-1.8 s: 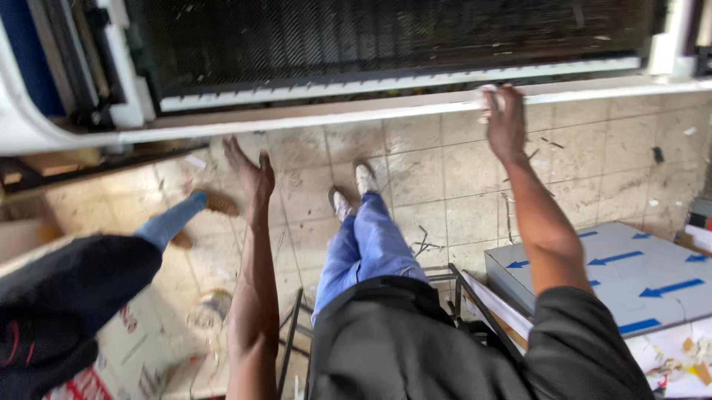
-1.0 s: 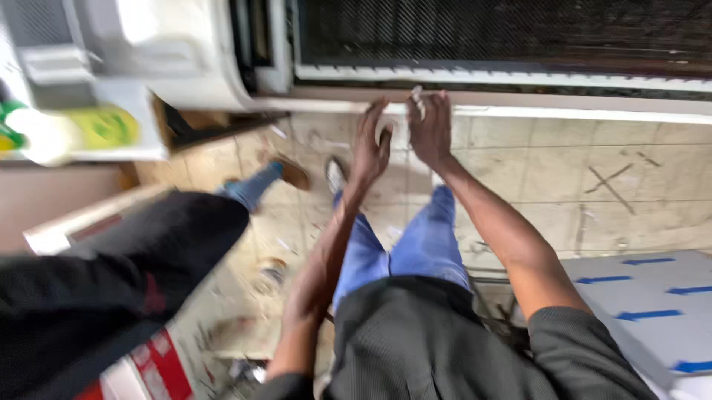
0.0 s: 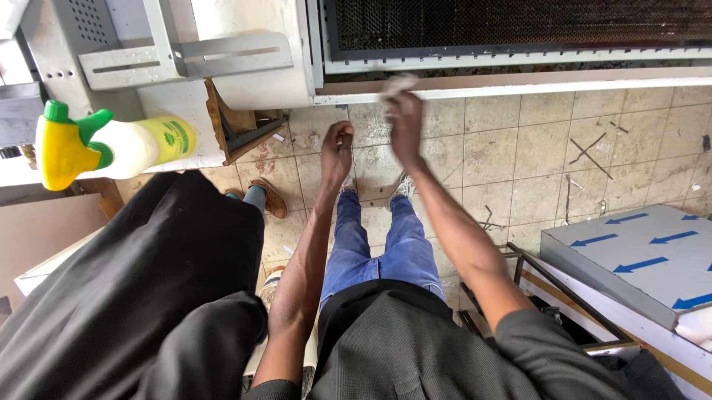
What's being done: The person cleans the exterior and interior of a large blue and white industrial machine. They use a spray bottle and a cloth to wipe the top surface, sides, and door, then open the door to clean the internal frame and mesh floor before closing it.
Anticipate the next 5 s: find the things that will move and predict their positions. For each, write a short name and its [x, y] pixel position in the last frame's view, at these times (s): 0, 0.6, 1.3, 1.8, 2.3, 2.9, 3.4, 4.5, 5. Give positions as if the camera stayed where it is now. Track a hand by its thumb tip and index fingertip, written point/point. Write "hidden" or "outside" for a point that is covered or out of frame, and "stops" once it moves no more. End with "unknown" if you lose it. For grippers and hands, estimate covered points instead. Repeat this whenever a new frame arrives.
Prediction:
small dirty white rag: [396, 89] [328, 88] [499, 88] [315, 115] [302, 65] [310, 103] [299, 23] outside outside
left hand: [352, 124]/[355, 117] [320, 113]/[318, 102] [349, 108]/[354, 100] [259, 54]/[268, 32] outside outside outside outside outside
right hand: [387, 98]/[399, 86] [311, 114]/[314, 97] [484, 92]/[491, 87] [312, 90]/[315, 81] [302, 60]/[306, 40] [314, 92]/[316, 63] outside/[300, 2] outside outside

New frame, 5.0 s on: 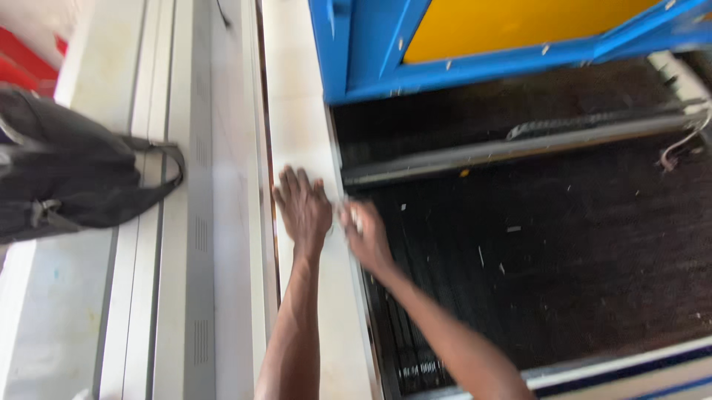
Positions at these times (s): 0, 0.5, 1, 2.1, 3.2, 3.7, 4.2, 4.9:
small dirty white rag: [347, 218] [347, 200] [328, 118] [361, 267] [369, 306] outside [388, 357] outside
left hand: [321, 182]/[303, 174] [323, 183]/[303, 172] [324, 174]/[300, 163] [322, 192]/[305, 181] [345, 257]/[335, 239] [380, 306]/[372, 281] [389, 358]/[387, 337] outside/[402, 367]
right hand: [342, 220]/[342, 213] [342, 196]/[339, 192] [322, 112]/[320, 104] [350, 267]/[350, 269] [355, 306]/[351, 298] outside [369, 359]/[366, 356] [377, 398]/[370, 389]

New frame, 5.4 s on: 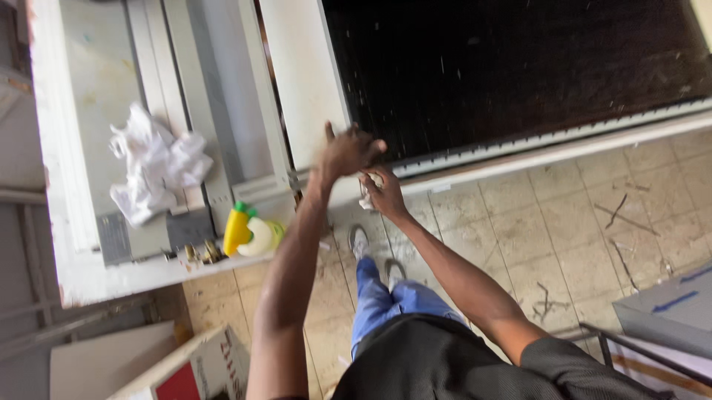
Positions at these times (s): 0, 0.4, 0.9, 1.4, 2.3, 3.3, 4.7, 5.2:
small dirty white rag: [368, 193] [363, 201] [370, 201] [405, 185] [405, 193] [478, 122] hidden hidden
left hand: [394, 142]/[378, 142] [388, 140]/[368, 127] [379, 133]/[361, 121] [371, 134]/[358, 125] [377, 129]/[364, 121] [453, 117]/[482, 111] unknown
right hand: [359, 171]/[356, 163] [356, 195]/[358, 186] [362, 193]/[363, 184] [407, 185]/[407, 178] [403, 185]/[403, 176] [475, 144]/[472, 116] unknown

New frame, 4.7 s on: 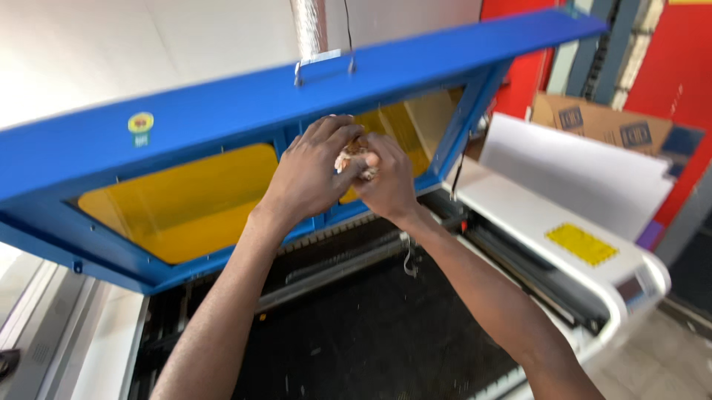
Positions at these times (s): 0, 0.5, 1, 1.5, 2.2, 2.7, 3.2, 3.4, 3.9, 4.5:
small dirty white rag: [356, 161] [340, 97] [393, 230] outside outside [486, 340] [483, 337] [483, 339] [480, 337] [483, 352]
blue machine lid with two windows: [311, 156] [327, 161] [334, 231] [366, 321] [364, 337] stops
left hand: [361, 163]/[359, 131] [322, 104]/[320, 79] [373, 239]/[375, 211] outside outside [429, 384]/[409, 373] [433, 378]/[414, 365] [433, 380]/[413, 367] [433, 381]/[413, 368] [436, 388]/[415, 372]
right hand: [340, 159]/[351, 162] [329, 99]/[319, 80] [390, 239]/[384, 226] outside outside [484, 335]/[480, 327] [482, 335]/[477, 327] [483, 336]/[478, 328] [479, 336]/[475, 329] [477, 348]/[473, 341]

